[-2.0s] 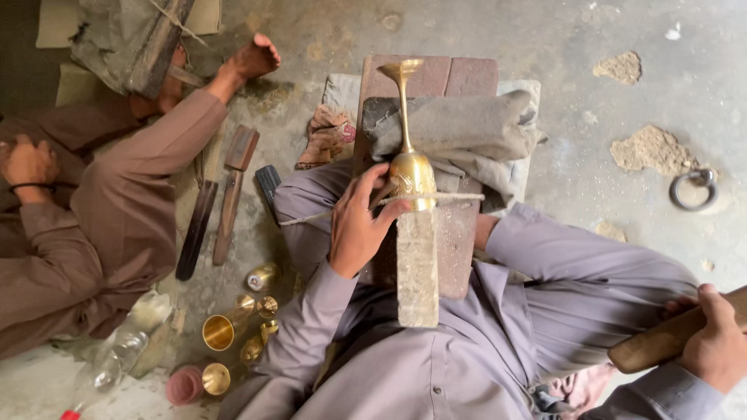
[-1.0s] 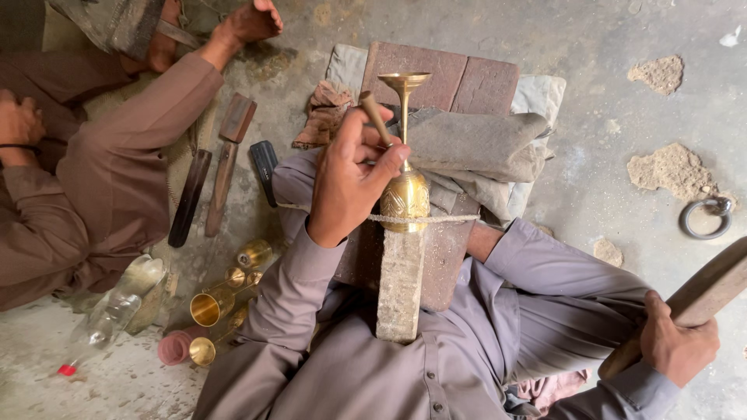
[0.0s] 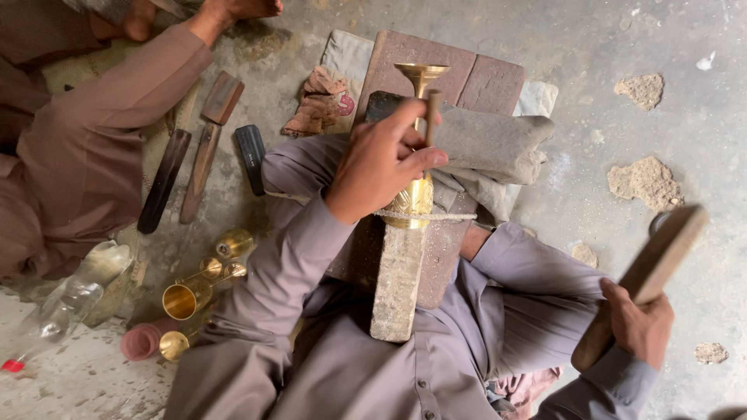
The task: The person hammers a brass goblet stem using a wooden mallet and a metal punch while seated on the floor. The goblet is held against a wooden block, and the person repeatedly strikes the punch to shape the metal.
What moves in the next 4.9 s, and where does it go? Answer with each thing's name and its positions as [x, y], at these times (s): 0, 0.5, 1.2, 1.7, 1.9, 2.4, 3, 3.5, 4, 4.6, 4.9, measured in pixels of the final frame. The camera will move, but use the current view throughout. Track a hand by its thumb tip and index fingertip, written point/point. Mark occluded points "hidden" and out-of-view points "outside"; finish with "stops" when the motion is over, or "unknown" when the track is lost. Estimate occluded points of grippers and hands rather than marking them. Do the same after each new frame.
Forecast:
wooden mallet stick: [644, 280] [604, 176] [555, 181] [554, 174] [579, 144] [574, 143] [564, 140] [604, 203] [605, 214] [584, 230] [597, 251]
metal punch: [431, 126] [470, 138] [476, 147] [470, 145] [460, 141] [452, 145] [434, 151] [446, 123] [482, 161] [479, 181] [478, 190]
left hand: [445, 149]/[431, 128] [460, 169]/[463, 137] [461, 169]/[463, 144] [457, 170]/[463, 137] [455, 167]/[453, 136] [452, 174]/[445, 138] [448, 172]/[434, 143] [460, 155]/[441, 132] [464, 193]/[483, 149] [458, 194]/[484, 169] [446, 194]/[486, 179]
right hand: [609, 281]/[629, 285] [561, 215]/[586, 179] [555, 217]/[571, 181] [559, 209]/[578, 174] [570, 196]/[581, 167] [587, 175]/[592, 156] [607, 170]/[610, 137] [604, 243]/[629, 207] [582, 267]/[619, 227] [561, 269]/[596, 232] [561, 279]/[594, 244]

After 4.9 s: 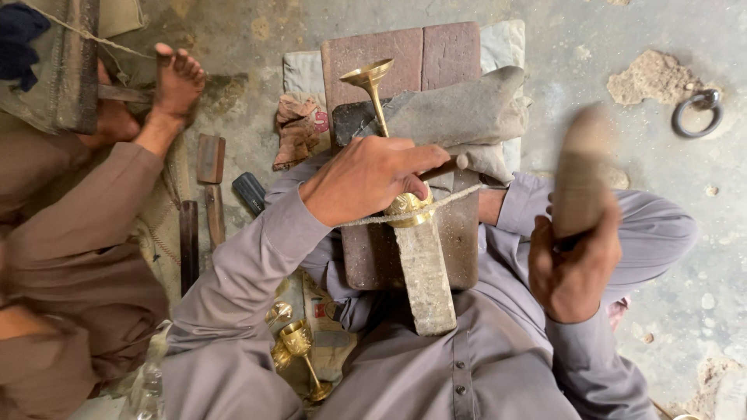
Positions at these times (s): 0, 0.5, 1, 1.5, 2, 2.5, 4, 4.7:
wooden mallet stick: [580, 187] [571, 168] [586, 79] [549, 28] [549, 106] [570, 68] [534, 11] [516, 43]
metal punch: [441, 169] [402, 114] [427, 105] [418, 103] [442, 116] [436, 118] [399, 108] [366, 120]
left hand: [413, 183]/[443, 157] [417, 143]/[399, 120] [437, 138]/[417, 107] [428, 138]/[410, 112] [436, 145]/[429, 123] [437, 142]/[429, 116] [413, 136]/[391, 122] [391, 128]/[367, 122]
right hand: [556, 226]/[573, 182] [553, 221]/[585, 174] [562, 145]/[587, 95] [584, 79]/[567, 31] [579, 145]/[576, 99] [567, 139]/[574, 88] [560, 53]/[542, 13] [545, 76]/[543, 21]

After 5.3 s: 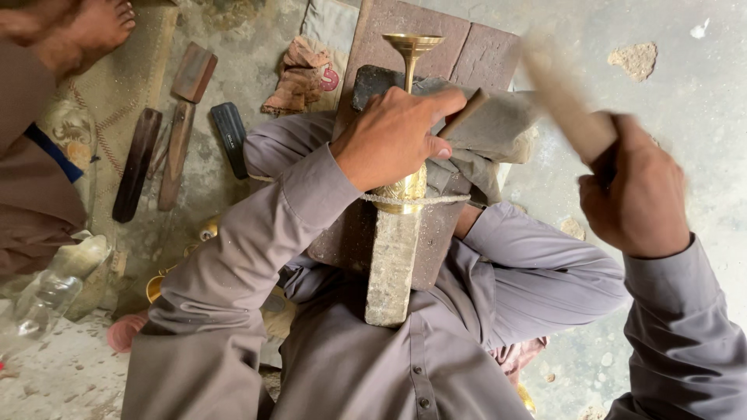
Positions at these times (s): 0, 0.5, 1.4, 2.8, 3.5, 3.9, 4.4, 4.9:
wooden mallet stick: [578, 117] [579, 143] [520, 103] [576, 226] [571, 117] [542, 113] [508, 155] [519, 147]
metal punch: [460, 117] [457, 121] hidden [443, 116] [436, 130] [391, 146] hidden hidden
left hand: [451, 151]/[452, 111] [451, 145]/[455, 108] [411, 146]/[388, 147] [447, 146]/[445, 120] [446, 159]/[431, 123] [416, 157]/[396, 156] [403, 181]/[387, 179] [405, 172]/[388, 154]
right hand: [588, 164]/[598, 126] [608, 175]/[618, 136] [580, 121]/[557, 64] [545, 252]/[575, 236] [589, 112]/[588, 86] [576, 90]/[565, 69] [519, 116]/[510, 92] [551, 124]/[561, 101]

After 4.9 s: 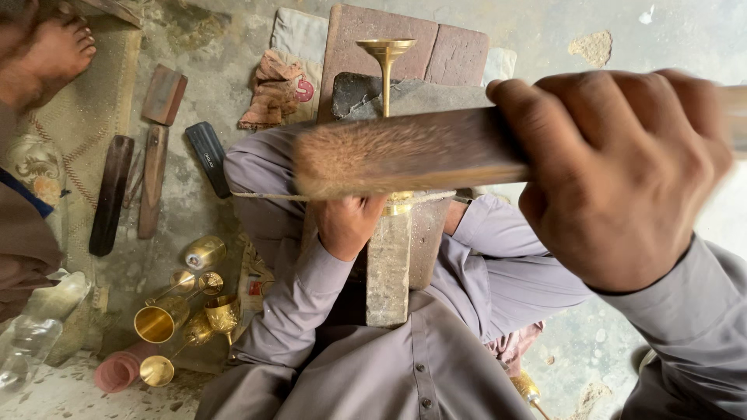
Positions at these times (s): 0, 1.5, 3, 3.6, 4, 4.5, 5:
wooden mallet stick: [502, 144] [602, 117] [498, 103] [479, 163] [497, 152] [542, 122] [577, 197]
metal punch: hidden [399, 129] [377, 158] [391, 151] [401, 145] [413, 139] [431, 114]
left hand: [391, 175]/[372, 159] [419, 152]/[400, 118] [402, 169]/[384, 167] [394, 184]/[377, 169] [392, 179]/[373, 176] [429, 158]/[411, 131] [445, 152]/[430, 117]
right hand: [530, 118]/[538, 96] [626, 158]/[629, 127] [539, 98]/[537, 93] [476, 137]/[502, 100] [499, 132]/[509, 96] [623, 135]/[594, 103] [528, 223]/[555, 208]

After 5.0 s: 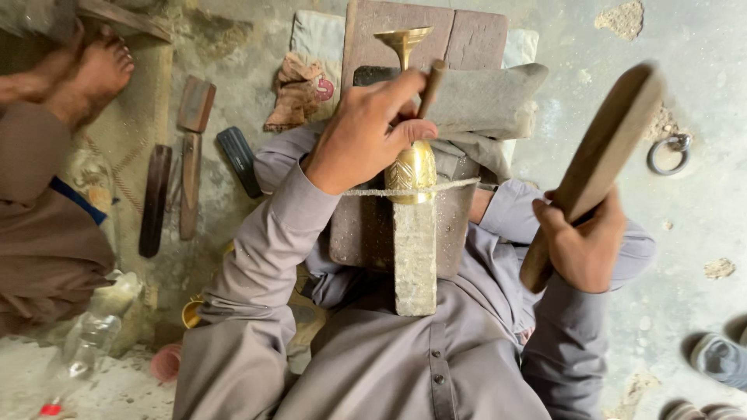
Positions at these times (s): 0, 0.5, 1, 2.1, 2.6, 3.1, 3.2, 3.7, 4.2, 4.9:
wooden mallet stick: [593, 169] [656, 110] [550, 208] [570, 74] [594, 68] [553, 119] [570, 102] [570, 99] [453, 32] [597, 62]
metal punch: [427, 94] [440, 123] [482, 173] [435, 121] [455, 113] [460, 125] [460, 124] [379, 114] [381, 128] [465, 102]
left hand: [445, 132]/[427, 98] [450, 157]/[434, 119] [457, 179]/[496, 156] [448, 158]/[431, 128] [463, 150]/[440, 115] [464, 161]/[450, 125] [463, 161]/[448, 126] [408, 128]/[386, 127] [409, 131]/[390, 138] [463, 137]/[460, 103]
right hand: [542, 201]/[570, 183] [580, 160]/[627, 122] [558, 238]/[577, 211] [597, 97]/[591, 69] [573, 132]/[619, 104] [581, 131]/[584, 121] [565, 141]/[584, 118] [535, 167]/[594, 105] [540, 46]/outside [601, 130]/[610, 93]

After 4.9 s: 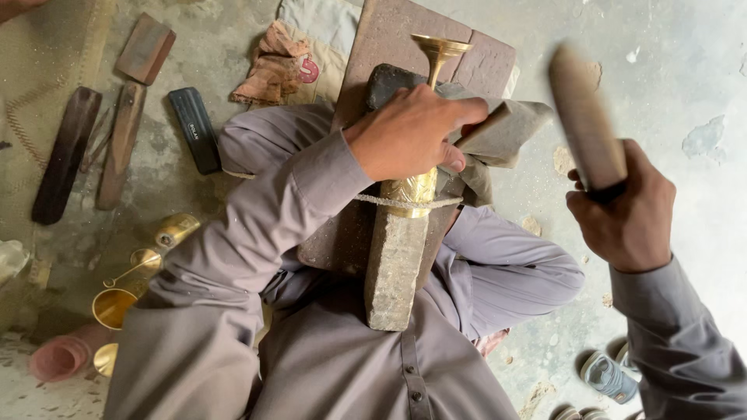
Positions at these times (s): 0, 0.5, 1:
wooden mallet stick: [589, 128] [590, 101] [530, 85]
metal punch: [479, 129] [478, 133] [418, 135]
left hand: [468, 162]/[474, 129] [464, 164]/[464, 140] [432, 157]/[414, 143]
right hand: [577, 187]/[593, 158] [562, 171]/[574, 132] [583, 91]/[555, 61]

